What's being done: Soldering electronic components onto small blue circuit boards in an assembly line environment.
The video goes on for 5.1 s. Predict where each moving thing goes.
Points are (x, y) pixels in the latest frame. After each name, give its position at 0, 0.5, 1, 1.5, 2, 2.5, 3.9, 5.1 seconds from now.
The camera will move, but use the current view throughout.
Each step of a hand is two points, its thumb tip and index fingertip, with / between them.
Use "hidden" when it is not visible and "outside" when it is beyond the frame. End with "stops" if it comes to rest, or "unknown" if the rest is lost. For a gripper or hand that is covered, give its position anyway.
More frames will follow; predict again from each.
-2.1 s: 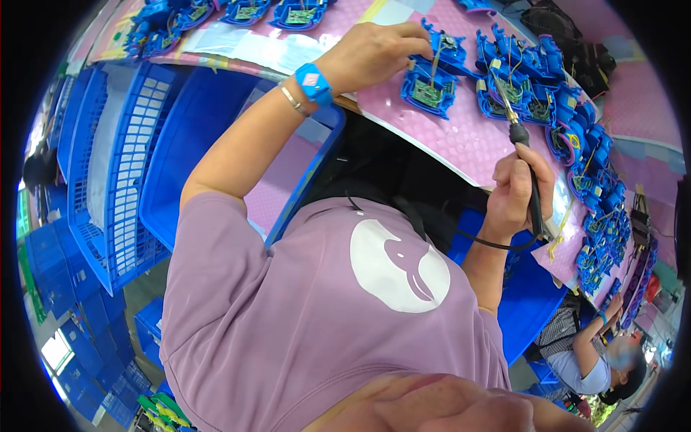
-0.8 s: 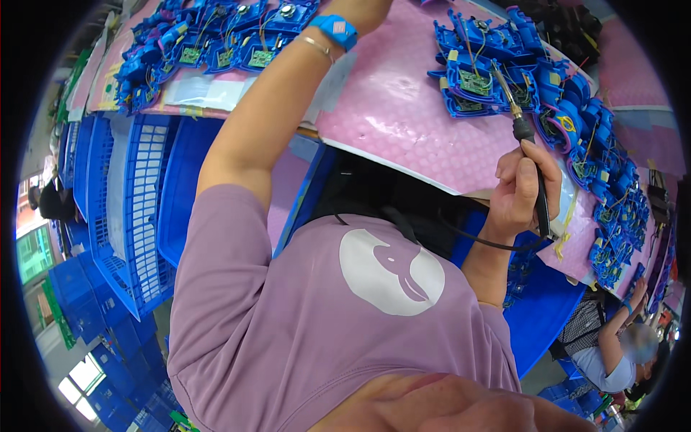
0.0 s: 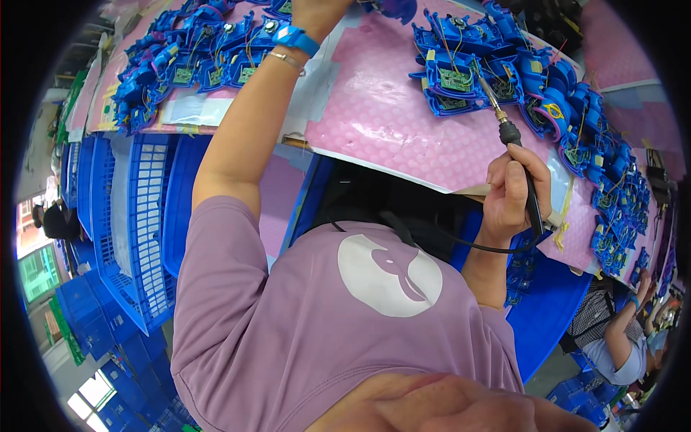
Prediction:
black soldering iron: (511, 136) (487, 139) (461, 96) (416, 99) (442, 126) (413, 105) (397, 121) (377, 121)
blue toy casing with circuit board: (387, 8) (352, 38) (365, 83) (364, 99) (370, 116) stops
left hand: outside (324, 41)/(320, 34) (318, 76)/(320, 71) (336, 97)/(335, 83) (350, 155)/(351, 95) (368, 167)/(376, 126) (330, 108)/(327, 105) (324, 109)/(323, 105)
right hand: (515, 166)/(513, 143) (489, 170)/(488, 147) (440, 131)/(449, 101) (399, 134)/(400, 104) (419, 150)/(425, 127) (382, 142)/(394, 115) (401, 140)/(396, 122) (376, 146)/(374, 127)

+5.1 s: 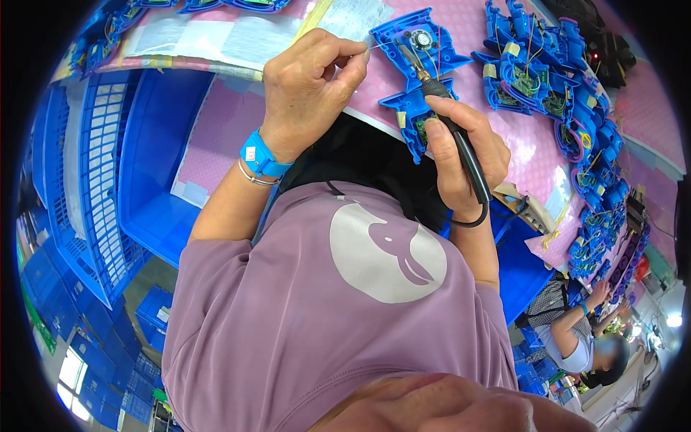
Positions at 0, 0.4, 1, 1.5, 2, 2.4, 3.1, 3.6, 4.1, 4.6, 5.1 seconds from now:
black soldering iron: (437, 95) (437, 95) (440, 95) (483, 112) (460, 101) (458, 98) (488, 114) (509, 120) (479, 110) (443, 90) (450, 90)
short thin solder wire: (374, 46) (380, 46) (359, 46) hidden hidden hidden hidden hidden (391, 71) stops
left hand: (360, 56)/(361, 51) (370, 55)/(369, 50) (347, 52)/(345, 43) (399, 79)/(417, 66) (398, 76)/(411, 59) (398, 74)/(409, 59) (398, 74)/(411, 60) (404, 69)/(417, 52) (381, 61)/(396, 48) (380, 69)/(388, 55) (379, 68)/(393, 54)
right hand: (428, 124)/(432, 102) (428, 125)/(432, 101) (432, 124)/(437, 105) (479, 142)/(488, 112) (454, 129)/(459, 110) (458, 125)/(459, 101) (480, 149)/(491, 120) (503, 155)/(512, 126) (483, 141)/(488, 112) (442, 112)/(443, 90) (449, 118)/(450, 92)

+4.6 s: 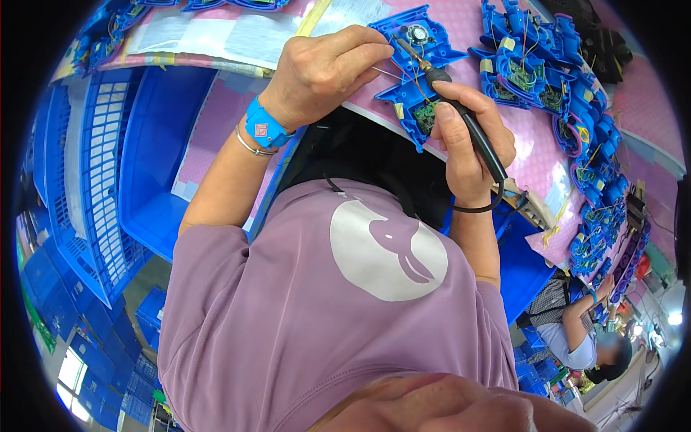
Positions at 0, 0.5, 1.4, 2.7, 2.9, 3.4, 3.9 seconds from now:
black soldering iron: (441, 83) (447, 83) (496, 110) (556, 140) (561, 153) (496, 120) (499, 117)
blue toy casing with circuit board: (521, 56) (521, 56) (521, 56) (529, 61) (537, 54) (449, 83) (443, 79)
short thin solder wire: (384, 72) (385, 70) (384, 107) hidden hidden hidden hidden
left hand: (379, 66)/(386, 51) (378, 64)/(391, 50) (383, 111)/(405, 90) (500, 36)/(515, 42) (495, 28)/(514, 27) (400, 105)/(433, 87) (421, 88)/(415, 69)
right hand: (440, 105)/(440, 83) (447, 111)/(447, 85) (494, 139)/(499, 114) (547, 164)/(557, 144) (549, 176)/(561, 156) (472, 140)/(488, 121) (422, 142)/(483, 112)

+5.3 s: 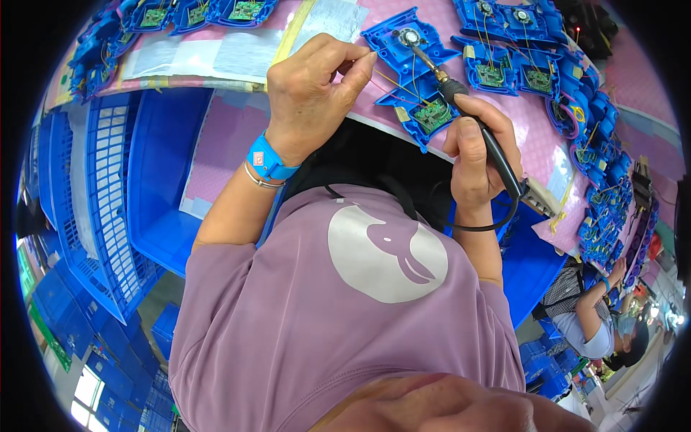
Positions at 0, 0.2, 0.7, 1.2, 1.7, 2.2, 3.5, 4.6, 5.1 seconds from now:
black soldering iron: (456, 94) (453, 92) (451, 90) (469, 99) (438, 84) (435, 83) (438, 85) (459, 94) (450, 90)
short thin solder wire: (379, 52) (379, 52) (378, 50) (375, 47) (365, 50) (374, 47) (381, 73) (384, 71) (391, 86)
left hand: (373, 60)/(365, 59) (374, 62)/(364, 60) (373, 60)/(363, 58) (368, 57)/(359, 55) (361, 58)/(351, 57) (367, 55)/(359, 52) (370, 71)/(380, 57) (377, 70)/(389, 57) (383, 89)/(397, 76)
right hand: (464, 120)/(462, 94) (461, 117)/(459, 91) (458, 114)/(455, 90) (473, 125)/(471, 99) (443, 108)/(439, 85) (440, 108)/(436, 85) (442, 109)/(439, 86) (463, 124)/(461, 97) (453, 117)/(451, 94)

